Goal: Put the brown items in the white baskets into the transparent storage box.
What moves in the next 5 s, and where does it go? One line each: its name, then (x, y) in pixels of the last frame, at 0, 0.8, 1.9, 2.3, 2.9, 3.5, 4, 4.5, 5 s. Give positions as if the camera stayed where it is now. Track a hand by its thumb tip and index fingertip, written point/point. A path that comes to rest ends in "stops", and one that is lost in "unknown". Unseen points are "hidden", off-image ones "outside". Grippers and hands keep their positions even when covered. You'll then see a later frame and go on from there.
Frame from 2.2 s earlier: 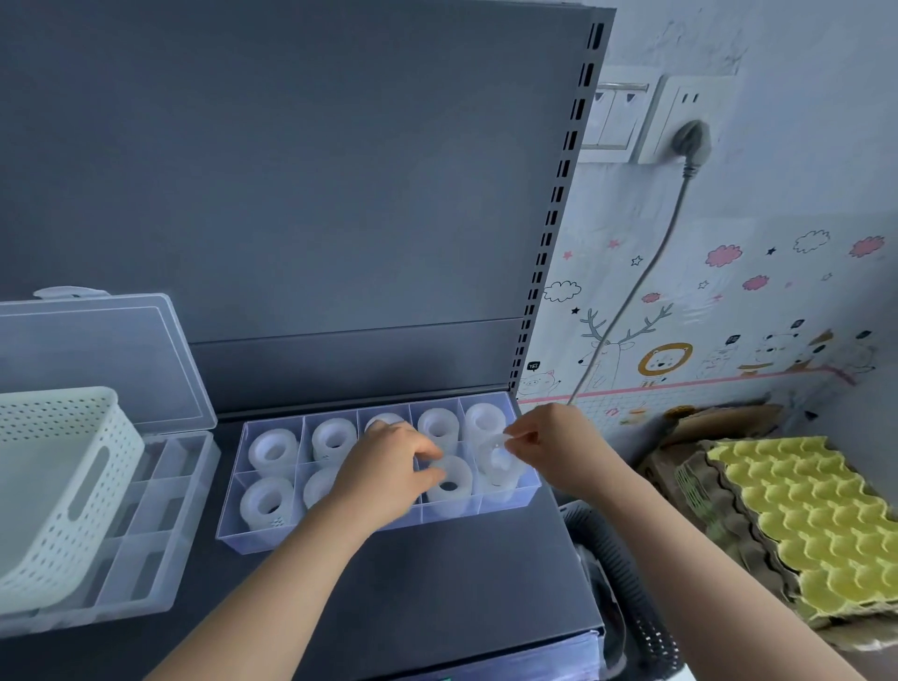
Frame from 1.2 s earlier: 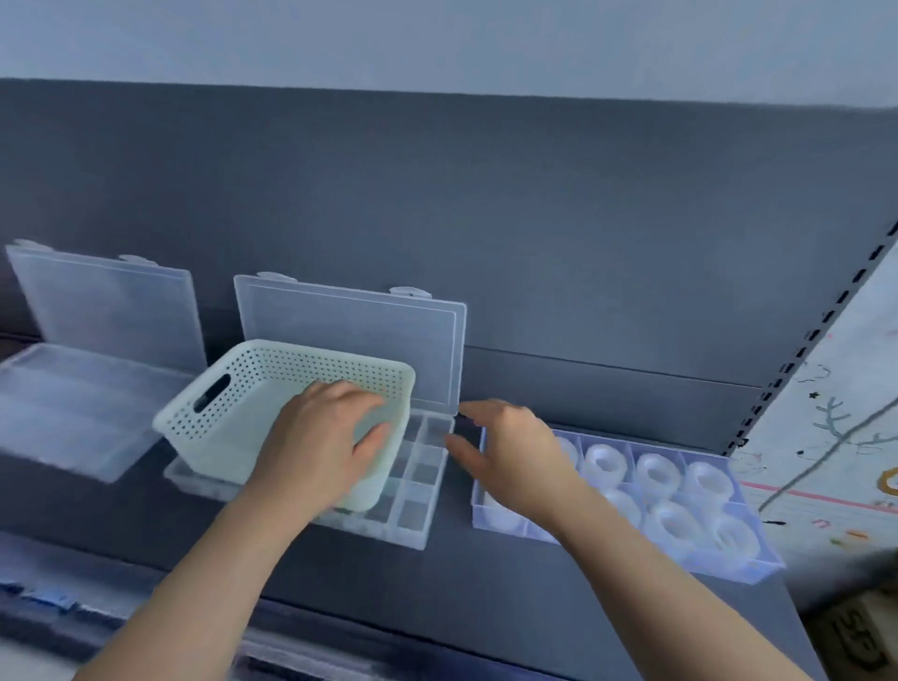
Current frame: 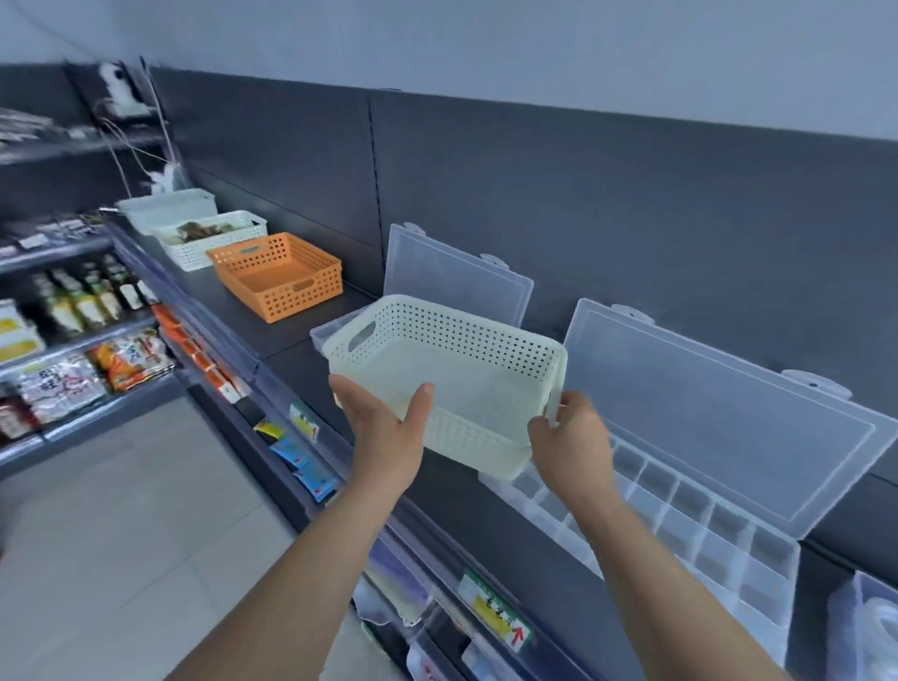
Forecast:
empty white perforated basket: (448, 382) (187, 318) (152, 214) (183, 212) (192, 222) (182, 214) (182, 214) (182, 214) hidden
white basket of pencil sharpeners: (210, 239) (210, 239) (210, 239) (210, 239) (210, 239) (210, 239) (209, 235) (197, 218) (170, 232)
left hand: (424, 384)/(337, 376) (48, 273)/(38, 264) (74, 177)/(83, 166) (125, 182)/(129, 170) (160, 206)/(169, 198) (174, 197)/(185, 194) (198, 221)/(184, 218) (184, 197)/(193, 195) (175, 198)/(190, 198)
right hand: (546, 424)/(547, 404) (160, 268)/(171, 266) (141, 197)/(139, 193) (160, 198)/(165, 200) (174, 212)/(182, 215) (185, 207)/(198, 210) (212, 234)/(207, 242) (200, 219)/(189, 230) (147, 231)/(149, 250)

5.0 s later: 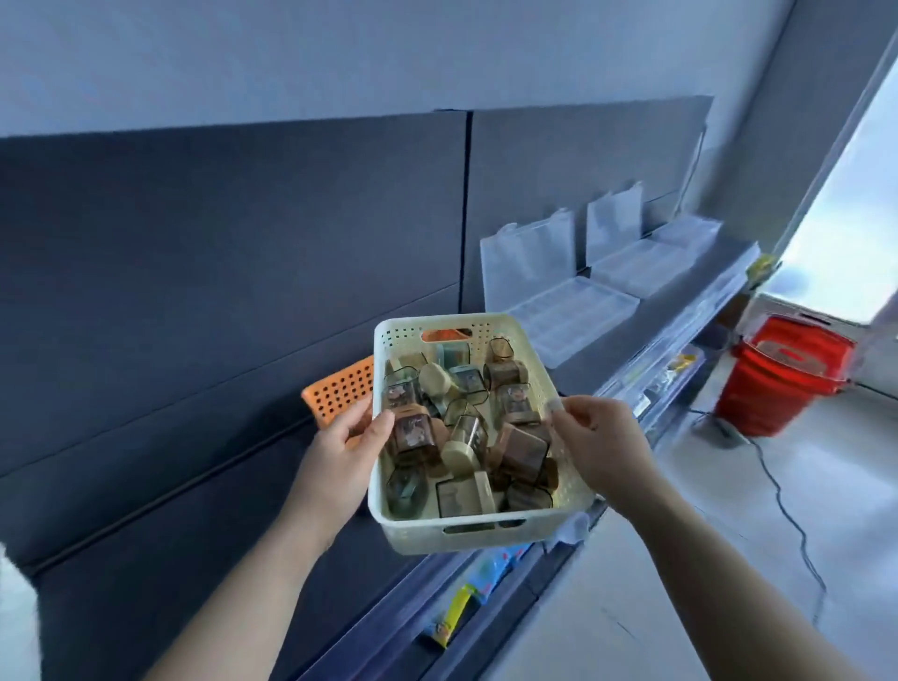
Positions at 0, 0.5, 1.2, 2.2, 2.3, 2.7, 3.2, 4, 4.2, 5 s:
white basket of pencil sharpeners: (470, 433) (654, 354) (600, 300) (579, 293) stops
brown pencil sharpener: hidden hidden hidden (541, 283) (541, 283) (537, 277) (551, 261) (603, 255) (600, 265) (602, 267)
pale olive pencil sharpener: hidden hidden hidden (579, 277) (579, 277) (579, 277) (581, 270) (617, 243) (618, 248) (611, 263)
left hand: (389, 408)/(391, 386) (599, 337)/(604, 320) (564, 278)/(564, 272) (536, 282)/(519, 278) (538, 282)/(515, 277) (553, 267)/(528, 263) (561, 250)/(538, 247) (613, 259)/(600, 249) (609, 267)/(594, 258) (613, 249)/(598, 244)
right hand: (552, 400)/(551, 433) (733, 329)/(741, 355) (652, 269)/(659, 275) (619, 261)/(624, 262) (619, 262)/(620, 266) (590, 256)/(580, 250) (586, 270)/(575, 264) (621, 238)/(610, 234) (619, 244)/(613, 241) (614, 255)/(603, 253)

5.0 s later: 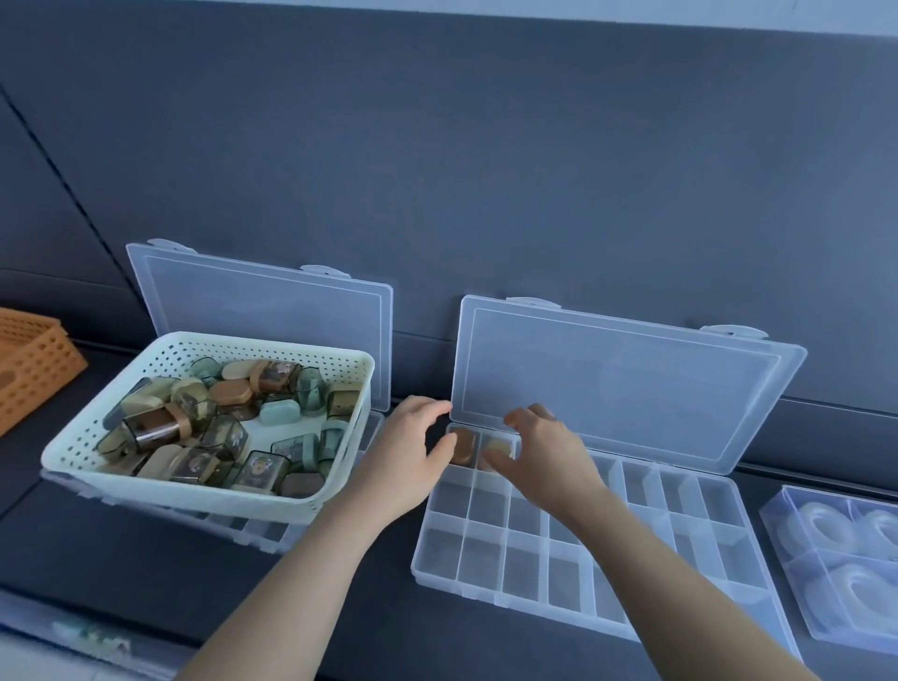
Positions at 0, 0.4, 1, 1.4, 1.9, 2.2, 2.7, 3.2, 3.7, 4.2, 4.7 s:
pale olive pencil sharpener: (191, 397) (185, 388) (176, 373) (153, 353) (372, 370) (502, 416) (532, 458) stops
brown pencil sharpener: (275, 376) (275, 376) (278, 379) (277, 374) (491, 380) (590, 435) (599, 453) (566, 467) stops
left hand: (452, 428)/(452, 394) (253, 376)/(255, 338) (181, 375)/(192, 337) (150, 354)/(166, 329) (383, 373)/(393, 341) (508, 446)/(524, 392) (550, 486)/(551, 435) (504, 456)/(513, 427) (537, 458)/(536, 434) (361, 388)/(366, 360) (235, 398)/(226, 383)
right hand: (484, 444)/(501, 422) (364, 382)/(369, 355) (264, 387)/(273, 351) (254, 380)/(269, 347) (486, 372)/(488, 364) (587, 437)/(595, 403) (596, 471)/(602, 435) (570, 477)/(566, 459) (571, 476)/(566, 460) (447, 402)/(445, 366) (299, 390)/(305, 365)

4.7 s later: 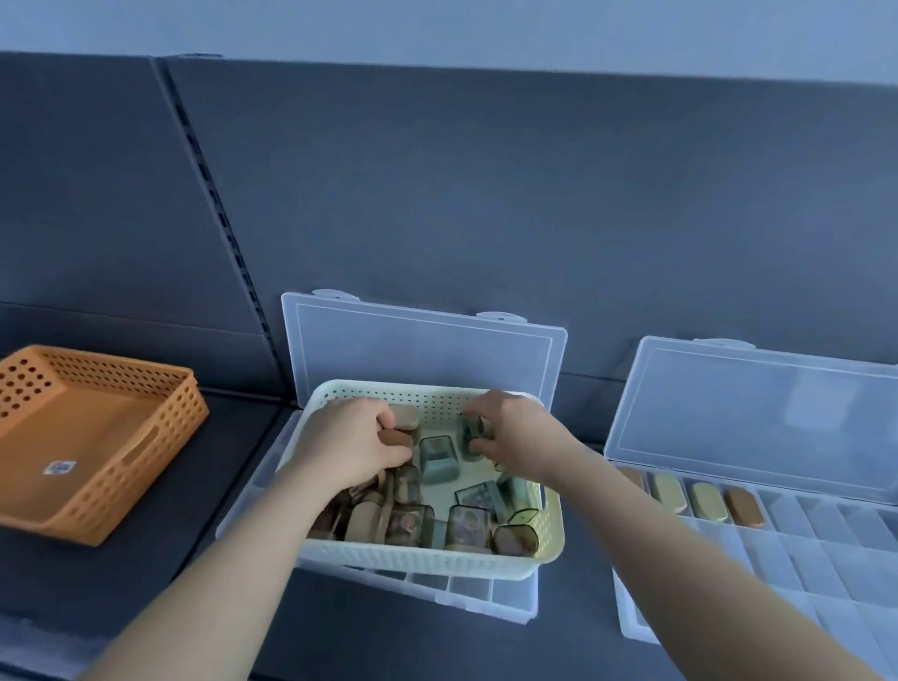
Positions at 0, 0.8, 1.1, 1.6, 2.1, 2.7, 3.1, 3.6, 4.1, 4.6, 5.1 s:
brown pencil sharpener: (396, 441) (604, 431) (757, 473) (779, 503) (780, 508) stops
mint green pencil sharpener: (477, 428) (687, 431) (855, 479) (880, 499) (831, 513) (819, 515) stops
brown pencil sharpener: (356, 475) (356, 475) (356, 475) (356, 475) (356, 475) (356, 475) (356, 475) (356, 475) (358, 458) (520, 423) (844, 473)
mint green pencil sharpener: (438, 459) (438, 459) (438, 459) (438, 459) (438, 459) (438, 459) (438, 459) (438, 459) (432, 454) (595, 414) outside
left hand: (411, 449)/(394, 433) (603, 451)/(604, 408) (774, 499)/(763, 451) (795, 524)/(789, 486) (784, 512)/(780, 480) (779, 513)/(774, 482) (778, 484)/(767, 455) (394, 480)/(386, 439) (362, 476)/(382, 423) (533, 443)/(513, 409) (874, 505)/(847, 450)
right hand: (472, 437)/(465, 409) (684, 456)/(672, 411) (852, 485)/(854, 447) (883, 506)/(877, 470) (818, 522)/(822, 496) (811, 521)/(814, 494) (799, 489)/(792, 451) (536, 449)/(526, 418) (429, 469)/(430, 427) (611, 407)/(578, 388) outside

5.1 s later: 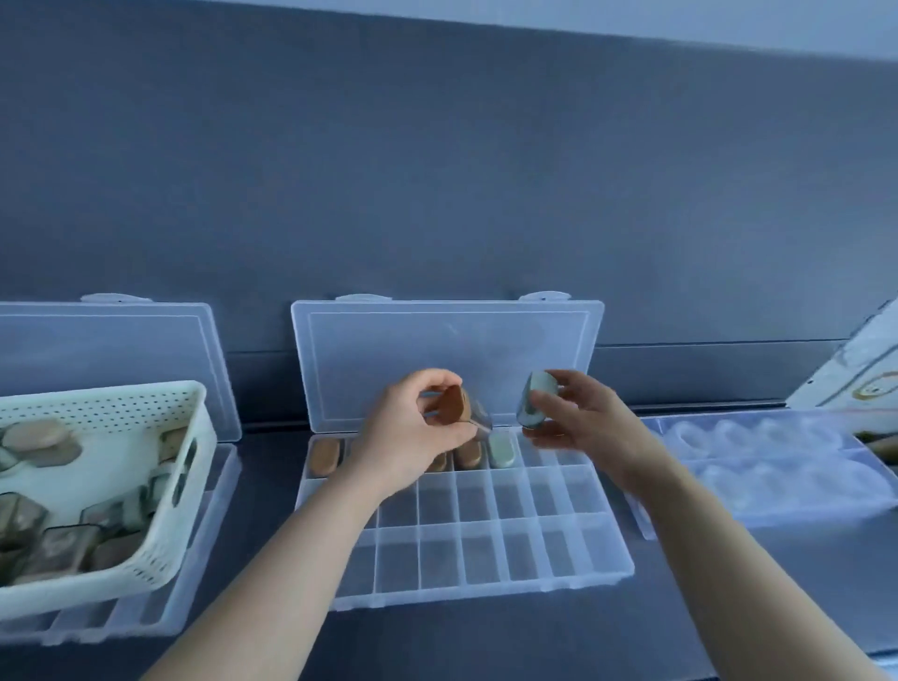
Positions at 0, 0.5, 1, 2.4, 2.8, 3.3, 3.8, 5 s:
brown pencil sharpener: (457, 407) (528, 438) stops
mint green pencil sharpener: (536, 399) (588, 421) (559, 443) hidden hidden hidden (567, 442) (567, 442)
pale olive pencil sharpener: hidden hidden hidden outside outside outside (227, 445) (306, 510)
beige pencil sharpener: (39, 441) (39, 441) (39, 441) (39, 441) (31, 441) (56, 441) (354, 428) (353, 497)
left hand: (476, 432)/(464, 386) (551, 464)/(534, 418) (536, 444)/(524, 411) (14, 511)/outside outside outside (240, 454)/(253, 422) (304, 509)/(300, 459)
right hand: (531, 393)/(528, 385) (583, 427)/(593, 409) (559, 450)/(558, 431) (60, 458)/(77, 416) outside/(11, 444) (8, 424)/(21, 398) (349, 418)/(356, 401) (334, 501)/(347, 470)

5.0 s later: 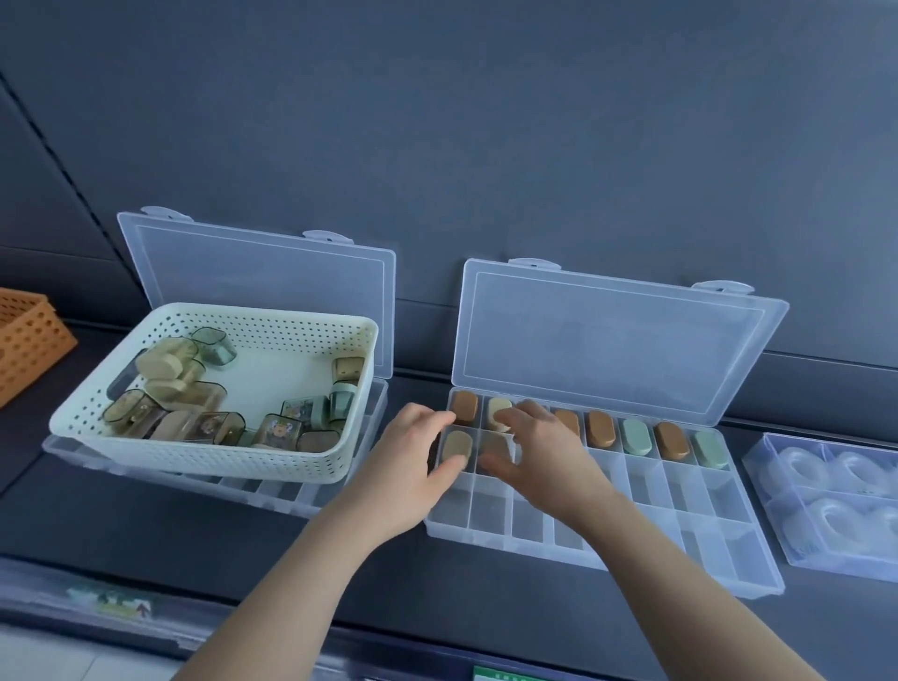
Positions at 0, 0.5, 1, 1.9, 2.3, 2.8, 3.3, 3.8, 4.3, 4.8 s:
taupe pencil sharpener: (278, 433) (281, 435) (225, 381) (447, 369) (548, 432) (532, 456) stops
mint green pencil sharpener: (305, 413) (305, 413) (307, 412) (533, 386) (604, 441) (590, 461) (576, 466) (569, 465) stops
pale olive pencil sharpener: (166, 359) (166, 359) (166, 359) (166, 359) (166, 359) (166, 359) (166, 359) (166, 359) (171, 358) (121, 321)
left hand: (466, 446)/(460, 403) (294, 420)/(284, 415) (221, 368)/(236, 347) (429, 350)/(460, 331) (557, 462)/(550, 437) (553, 475)/(539, 454) (509, 457)/(509, 427) (395, 391)/(399, 362) (174, 370)/(194, 323) (89, 312)/(111, 288)
right hand: (483, 447)/(493, 424) (347, 379)/(347, 353) (291, 404)/(298, 381) (544, 383)/(528, 361) (604, 452)/(616, 424) (589, 467)/(596, 444) (570, 474)/(571, 443) (473, 401)/(476, 368) (231, 340)/(240, 319) (203, 357)/(203, 354)

